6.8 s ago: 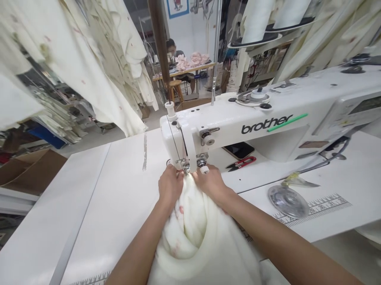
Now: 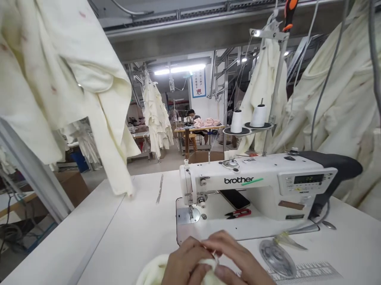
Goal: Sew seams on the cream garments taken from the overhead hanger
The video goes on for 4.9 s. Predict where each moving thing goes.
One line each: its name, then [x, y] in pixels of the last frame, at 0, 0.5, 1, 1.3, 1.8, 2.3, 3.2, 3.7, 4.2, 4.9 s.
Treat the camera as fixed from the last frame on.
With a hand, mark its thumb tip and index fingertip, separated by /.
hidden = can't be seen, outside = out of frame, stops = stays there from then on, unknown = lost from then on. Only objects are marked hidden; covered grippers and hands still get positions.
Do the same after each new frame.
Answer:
cream garment with pink prints: [164, 273] [163, 264] outside outside outside outside outside outside outside outside
right hand: [216, 266]/[204, 248] [203, 277]/[205, 275] [191, 251]/[188, 271] [190, 246]/[189, 261] [193, 220]/[195, 230] [197, 215]/[198, 217] [196, 218]/[196, 222] [193, 218]/[191, 223] [197, 215]/[198, 217] [197, 213]/[198, 217]

